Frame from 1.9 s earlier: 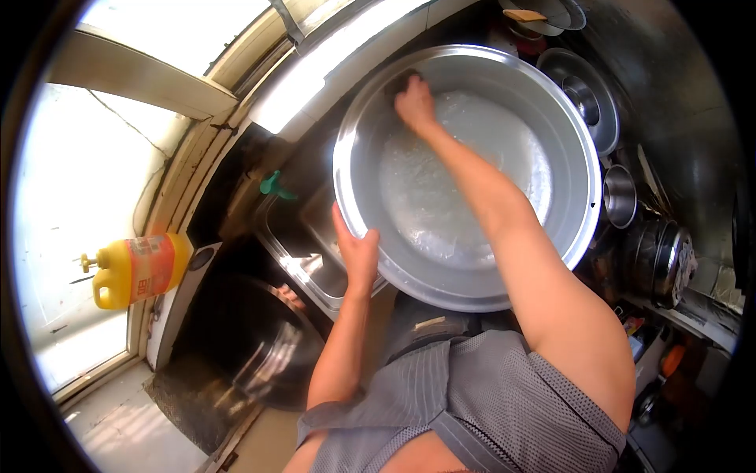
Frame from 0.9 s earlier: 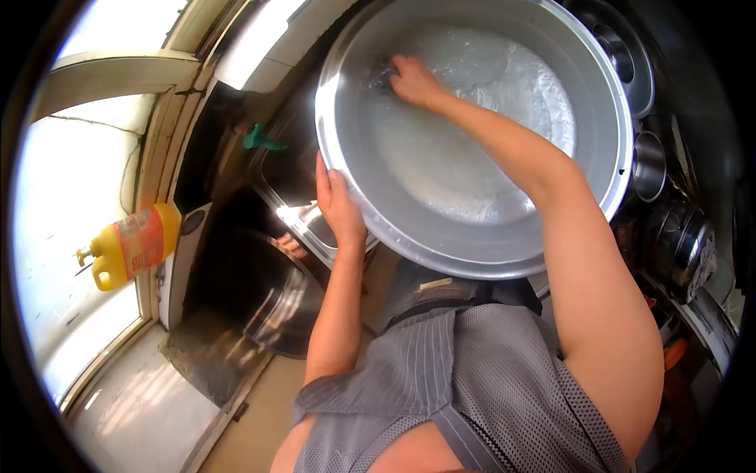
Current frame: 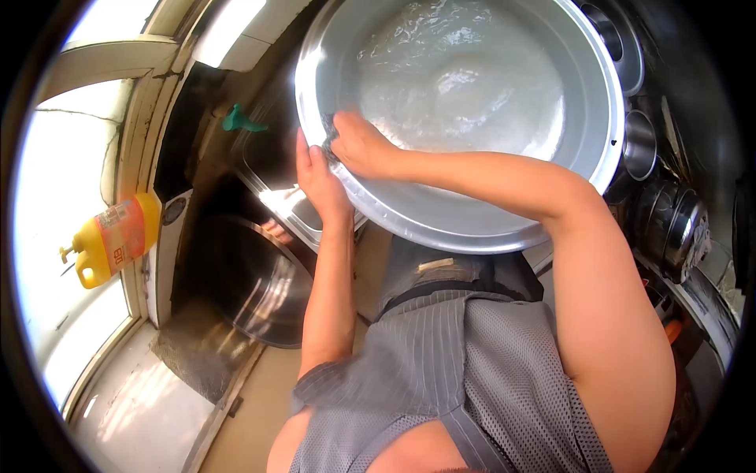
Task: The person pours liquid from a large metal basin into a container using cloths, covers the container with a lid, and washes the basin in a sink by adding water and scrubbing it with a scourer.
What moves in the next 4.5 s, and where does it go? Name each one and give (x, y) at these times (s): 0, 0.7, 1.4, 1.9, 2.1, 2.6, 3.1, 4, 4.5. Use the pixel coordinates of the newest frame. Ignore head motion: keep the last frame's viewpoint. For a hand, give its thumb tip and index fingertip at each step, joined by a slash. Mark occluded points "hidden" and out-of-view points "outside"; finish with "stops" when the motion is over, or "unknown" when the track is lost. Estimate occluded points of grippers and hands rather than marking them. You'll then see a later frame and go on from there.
steel wool scourer: (331, 131) (444, 86) (319, 137) outside outside (368, 39) outside (425, 33) (290, 80)
left hand: (315, 147)/(305, 128) (313, 147)/(306, 129) (308, 154)/(305, 131) (338, 156)/(306, 132) (337, 155)/(308, 135) (322, 99)/(315, 91) (363, 179)/(345, 164) (336, 142)/(322, 136) (332, 144)/(321, 129)
right hand: (347, 148)/(352, 143) (455, 102)/(440, 90) (348, 149)/(317, 145) outside (522, 2)/outside (375, 49)/(374, 36) outside (430, 34)/(430, 26) (304, 80)/(291, 74)

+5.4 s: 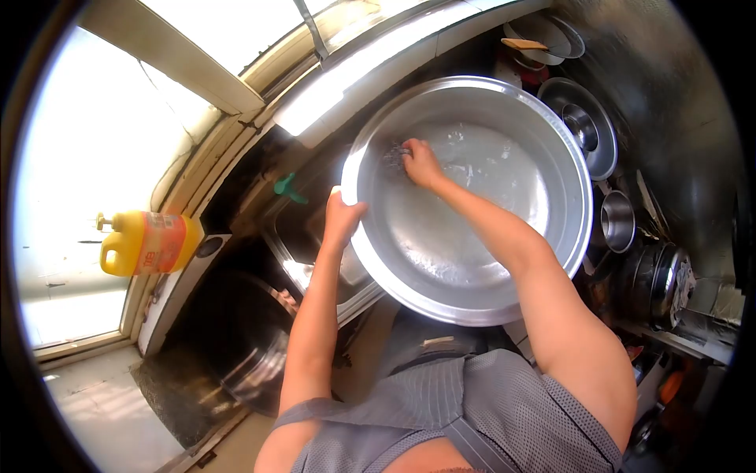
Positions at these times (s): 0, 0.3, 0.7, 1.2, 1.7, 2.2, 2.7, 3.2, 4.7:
steel wool scourer: (398, 155) (347, 169) (350, 168) (467, 131) (362, 206) (484, 98) (413, 96) (465, 119) (365, 190)
left hand: (365, 207)/(356, 197) (366, 222)/(358, 210) (374, 244)/(364, 232) (393, 264)/(378, 258) (395, 265)/(380, 258) (396, 267)/(379, 255) (395, 267)/(378, 254) (396, 265)/(379, 252) (389, 256)/(374, 245)
right hand: (406, 155)/(404, 145) (360, 179)/(351, 171) (363, 170)/(354, 163) (469, 131)/(472, 122) (371, 207)/(371, 194) (472, 99)/(480, 98) (423, 110)/(422, 103) (468, 124)/(475, 117) (373, 190)/(370, 182)

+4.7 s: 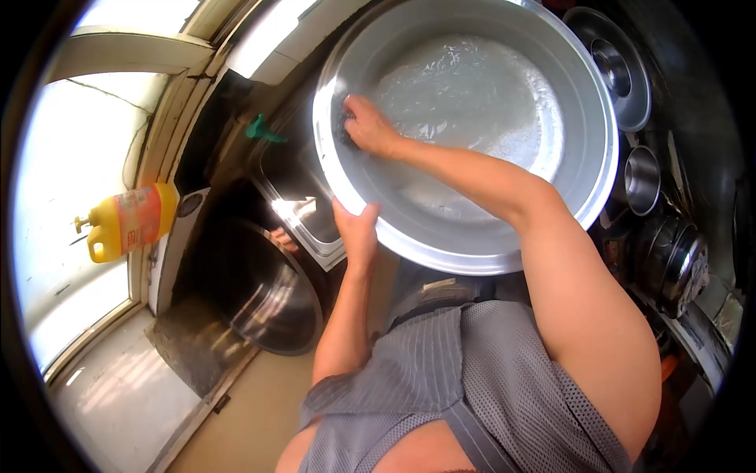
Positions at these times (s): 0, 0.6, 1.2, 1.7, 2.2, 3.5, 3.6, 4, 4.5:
large metal basin: (465, 130) (461, 133) (448, 127) (453, 128) (454, 126) (455, 125) (451, 129) (455, 132) (460, 128)
steel wool scourer: (345, 123) (436, 238) (311, 103) (479, 58) (313, 125) (317, 105) (314, 100) outside (374, 62)
left hand: (371, 200)/(356, 187) (321, 195)/(344, 181) (355, 182)/(348, 182) (354, 182)/(340, 176) (341, 147)/(332, 135) (340, 149)/(333, 135) (342, 163)/(334, 149) (368, 201)/(354, 190) (351, 175)/(336, 166)
right hand: (354, 122)/(351, 113) (451, 241)/(435, 238) (333, 109)/(316, 103) (479, 66)/(475, 60) (334, 133)/(315, 131) (339, 121)/(316, 118) (333, 111)/(311, 107) (468, 11)/outside (372, 65)/(376, 55)

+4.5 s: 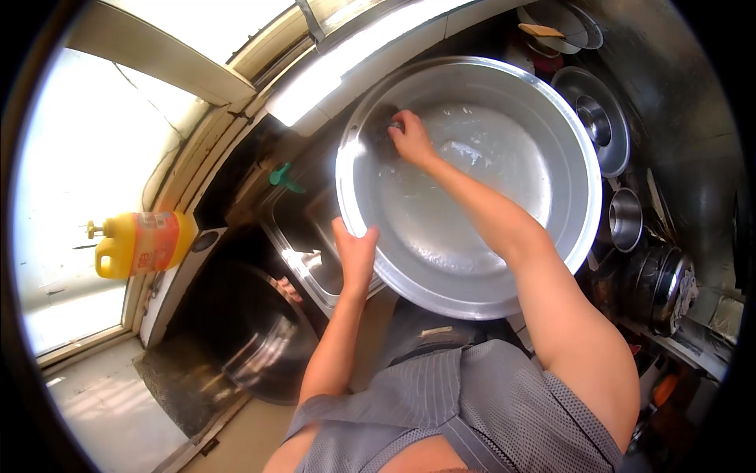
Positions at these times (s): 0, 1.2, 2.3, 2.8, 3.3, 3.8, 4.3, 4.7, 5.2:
steel wool scourer: (393, 125) (455, 74) (483, 174) (357, 165) (353, 135) (540, 101) (418, 143) (344, 139) (530, 78)
left hand: (372, 228)/(357, 220) (388, 254)/(372, 238) stops
right hand: (392, 128)/(395, 119) (458, 83)/(459, 76) (487, 182)/(484, 173) (366, 177)/(352, 168) (371, 139)/(362, 137) (538, 110)/(538, 104) (426, 142)/(418, 132) (358, 148)/(341, 142) (532, 82)/(534, 80)

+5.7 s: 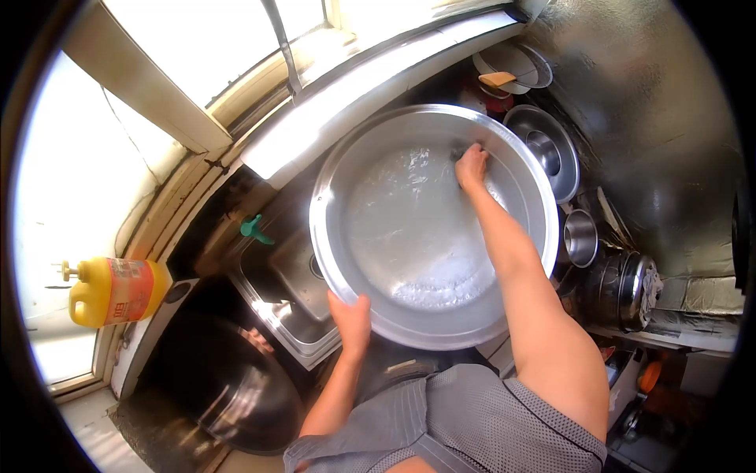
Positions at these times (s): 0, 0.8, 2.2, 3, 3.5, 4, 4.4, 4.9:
large metal basin: (433, 227) (436, 226) (435, 236) (440, 236) (439, 242) (436, 246) (431, 246) (432, 231)
steel wool scourer: (465, 153) (452, 301) (462, 207) (442, 191) (462, 293) (419, 226) (380, 308) (350, 144)
left hand: (362, 294)/(349, 282) (364, 295)/(349, 279) (363, 294)/(350, 282) (362, 289)/(350, 282) (342, 283)/(351, 280) (332, 287)/(349, 281) (321, 300)/(348, 279) (367, 297)/(354, 292)
right hand: (468, 159)/(475, 153) (461, 301)/(448, 299) (468, 210)/(459, 206) (450, 200)/(441, 189) (473, 288)/(464, 293) (428, 225)/(419, 221) (398, 304)/(373, 310) (358, 156)/(345, 147)

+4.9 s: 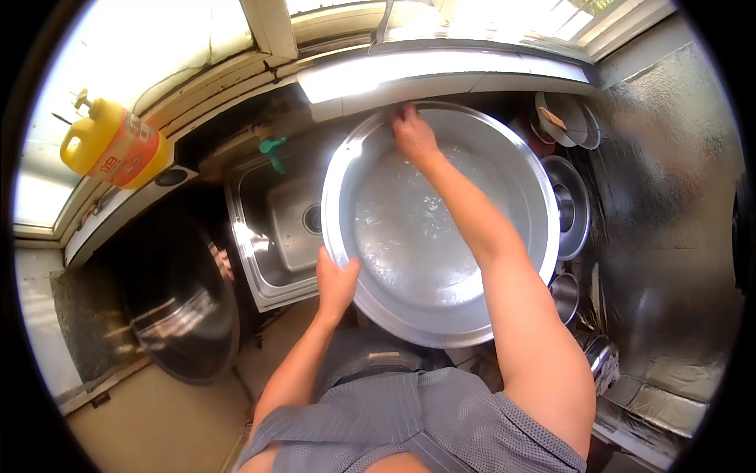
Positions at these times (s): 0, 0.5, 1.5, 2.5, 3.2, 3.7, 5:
steel wool scourer: (399, 114) (534, 183) (442, 117) (409, 158) (368, 278) (511, 252) (437, 284)
left hand: (353, 259)/(343, 250) (352, 258)/(343, 247) (355, 259)/(345, 244) (354, 257)/(345, 242) (349, 250)/(346, 246) (342, 246)/(345, 243) (343, 246)/(345, 241)
right hand: (401, 128)/(394, 114) (533, 188)/(539, 186) (446, 131)/(446, 125) (410, 170)/(409, 168) (379, 278)/(379, 279) (514, 248)/(514, 247) (449, 275)/(445, 269)

